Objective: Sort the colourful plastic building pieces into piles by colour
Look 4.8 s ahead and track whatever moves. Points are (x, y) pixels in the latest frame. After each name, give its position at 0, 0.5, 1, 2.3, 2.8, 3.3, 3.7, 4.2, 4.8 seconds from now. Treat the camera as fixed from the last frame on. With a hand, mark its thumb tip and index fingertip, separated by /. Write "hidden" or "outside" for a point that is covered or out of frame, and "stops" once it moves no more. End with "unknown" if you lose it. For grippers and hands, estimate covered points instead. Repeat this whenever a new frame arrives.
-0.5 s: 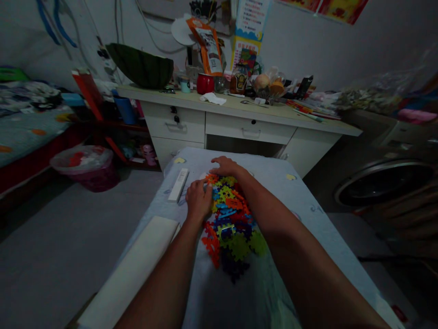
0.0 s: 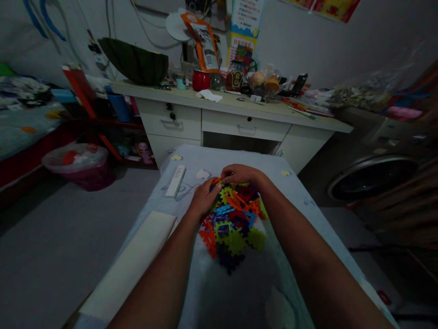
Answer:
pile of colourful plastic pieces: (231, 219) (231, 212) (228, 208) (237, 200) (238, 198) (235, 203) stops
lime green gear piece: hidden hidden hidden hidden hidden (263, 191) (269, 195) (291, 193) (286, 194)
right hand: (224, 182)/(222, 182) (235, 257)/(232, 209) (226, 212)/(226, 191) (204, 244)/(202, 223) (212, 228)/(211, 211) (262, 189)/(261, 182) (267, 200)/(269, 190) (287, 195)/(292, 188) (288, 201)/(289, 193)

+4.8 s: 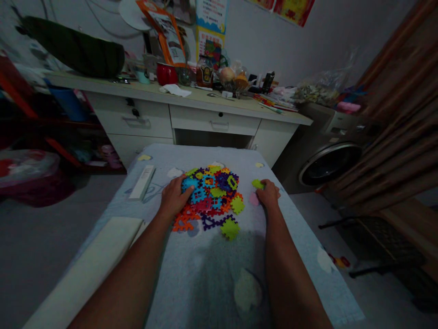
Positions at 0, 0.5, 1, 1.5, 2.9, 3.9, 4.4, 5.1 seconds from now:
lime green square frame piece: (232, 183) (232, 183) (232, 182) (240, 181) (259, 185) (265, 182) (259, 184) (259, 185)
right hand: (260, 190)/(261, 182) (262, 192)/(264, 180) (234, 188)/(236, 180) (237, 187)/(241, 178) (256, 189)/(260, 182) (264, 181)/(265, 177) (256, 186)/(263, 179) (240, 203)/(242, 199)

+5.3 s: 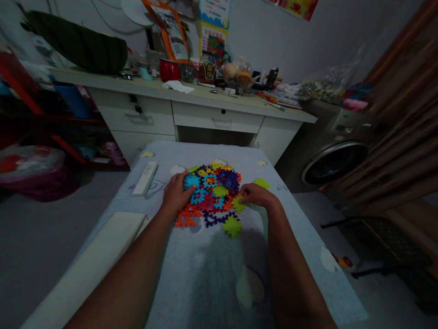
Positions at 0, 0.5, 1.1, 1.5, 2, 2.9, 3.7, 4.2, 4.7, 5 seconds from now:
lime green toothed piece: (239, 203) (267, 176) (262, 183) stops
orange square frame piece: hidden (238, 199) (238, 199) (238, 199) (235, 198) (254, 200) (267, 198) (271, 198) (273, 202) (273, 202)
right hand: (241, 202)/(244, 198) (270, 176)/(274, 176) (272, 185)/(273, 185) (246, 194)/(246, 191) (236, 202)/(236, 198) (256, 195)/(255, 196) (264, 201)/(270, 197) (268, 201)/(272, 195) (244, 201)/(246, 196) (229, 209)/(230, 199)

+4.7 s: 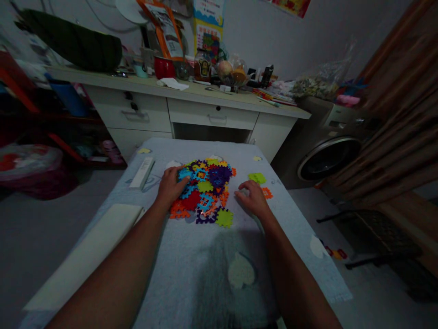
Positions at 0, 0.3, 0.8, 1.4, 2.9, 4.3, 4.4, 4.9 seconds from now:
orange toothed piece: (224, 196) (225, 195) (249, 190) (259, 192) (262, 195) (262, 195) (262, 195) hidden
orange openwork piece: (233, 172) (233, 172) (233, 172) (233, 172) (232, 172) (261, 190) stops
right hand: (238, 193)/(240, 189) (223, 202)/(225, 192) (252, 197)/(248, 187) (257, 196)/(260, 189) (234, 179)/(233, 167) (266, 183)/(263, 185) (267, 185)/(264, 187) (257, 197)/(261, 190)

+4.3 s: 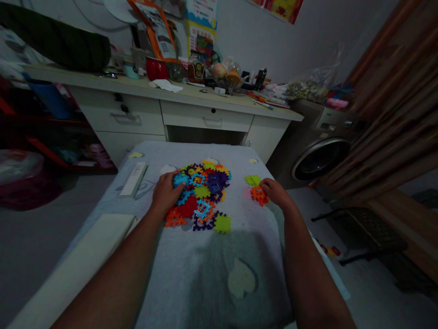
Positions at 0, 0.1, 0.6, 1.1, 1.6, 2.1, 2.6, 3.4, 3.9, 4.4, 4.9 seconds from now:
lime green solid square piece: (222, 224) (222, 224) (222, 224) (222, 224) (222, 224) (222, 219) (226, 210) (259, 178) (251, 181) stops
right hand: (263, 186)/(260, 188) (264, 188)/(261, 190) (254, 199)/(258, 193) (234, 197)/(233, 189) (221, 204)/(217, 198) (219, 234)/(217, 214) (221, 218)/(217, 207) (265, 176)/(264, 173) (252, 181)/(251, 177) (203, 226)/(198, 209) (205, 225)/(204, 218)

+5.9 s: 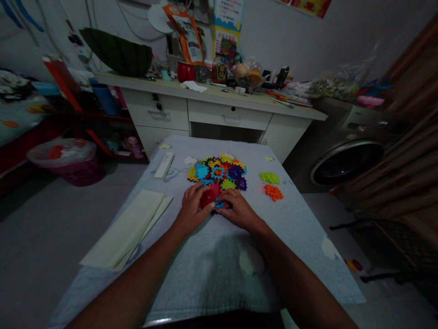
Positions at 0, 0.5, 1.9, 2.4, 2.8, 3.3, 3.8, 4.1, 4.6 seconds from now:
red square frame piece: hidden hidden (212, 192) (213, 195) (260, 193) (282, 213) stops
light blue square frame piece: (220, 205) (219, 204) (234, 201) (234, 201) (234, 201) (234, 201) (234, 201) (234, 201) (236, 197)
left hand: (212, 202)/(211, 189) (202, 201)/(208, 190) (209, 197)/(207, 195) (210, 196)/(211, 190) (208, 195)/(208, 188) (206, 196)/(207, 189) (205, 195)/(206, 189) (203, 194)/(204, 188) (202, 193)/(203, 187)
right hand: (216, 211)/(216, 203) (219, 208)/(218, 203) (216, 206)/(216, 191) (218, 199)/(216, 196) (264, 192)/(261, 188) (284, 212)/(282, 212) (269, 205)/(267, 203) (230, 209)/(231, 201) (237, 201)/(234, 200)

